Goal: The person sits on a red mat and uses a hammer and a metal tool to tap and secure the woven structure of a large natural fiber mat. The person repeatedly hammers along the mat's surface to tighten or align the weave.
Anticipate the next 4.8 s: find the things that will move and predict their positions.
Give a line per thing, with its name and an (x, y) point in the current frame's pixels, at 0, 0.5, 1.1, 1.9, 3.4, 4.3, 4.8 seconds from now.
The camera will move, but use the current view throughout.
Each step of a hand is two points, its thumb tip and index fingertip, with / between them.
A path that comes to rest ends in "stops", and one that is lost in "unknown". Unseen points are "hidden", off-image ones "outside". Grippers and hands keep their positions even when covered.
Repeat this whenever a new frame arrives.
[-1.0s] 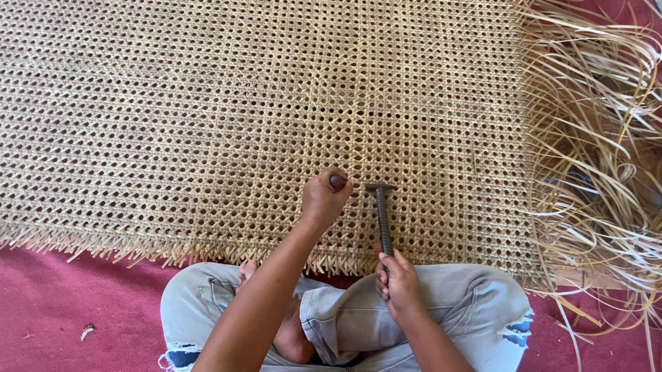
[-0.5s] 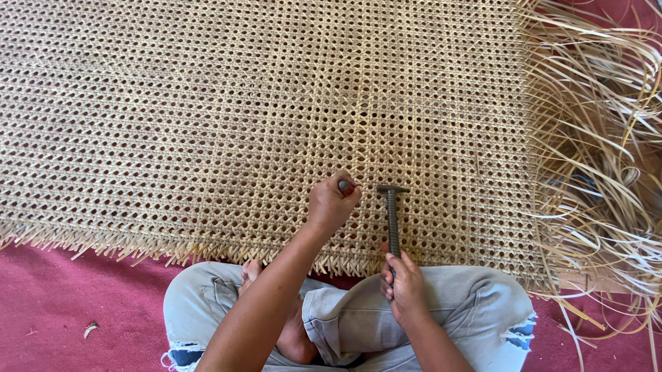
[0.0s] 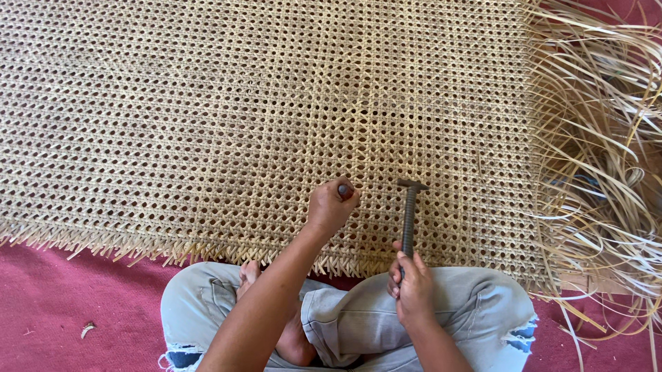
metal hammer with ribbed handle: (409, 225) (400, 224) (414, 237) (394, 242) (424, 224) (394, 222) (403, 223)
orange-handled metal awl: (344, 191) (345, 191) (346, 191) (341, 210) (345, 216) (348, 210) (352, 206)
left hand: (358, 194)/(354, 192) (358, 195)/(354, 194) (358, 194)/(354, 196) (352, 213)/(348, 204) (334, 218)/(331, 214) (353, 216)/(343, 209) (352, 210)/(346, 220)
right hand: (400, 254)/(394, 244) (394, 257)/(387, 248) (399, 270)/(394, 260) (393, 269)/(383, 261) (417, 238)/(407, 235) (386, 232)/(378, 232) (399, 230)/(385, 230)

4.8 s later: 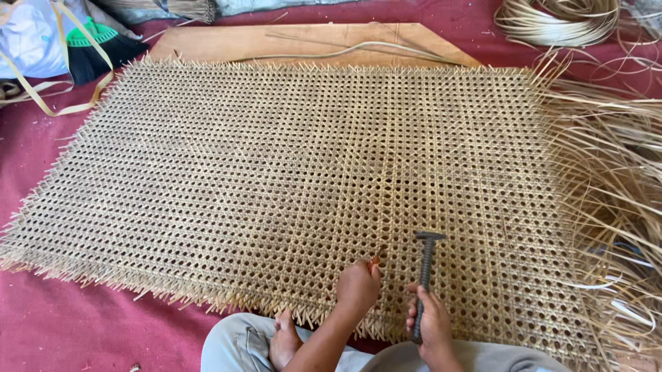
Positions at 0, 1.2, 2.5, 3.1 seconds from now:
metal hammer with ribbed handle: (425, 281) (415, 288) (399, 282) (427, 266)
orange-handled metal awl: (374, 261) (380, 259) (380, 254) (382, 246)
left hand: (374, 265)/(369, 275) (380, 258)/(383, 276) (381, 256)/(387, 265) (381, 246)/(388, 255)
right hand: (421, 288)/(408, 288) (408, 294)/(402, 302) (395, 287)/(390, 298) (421, 271)/(407, 283)

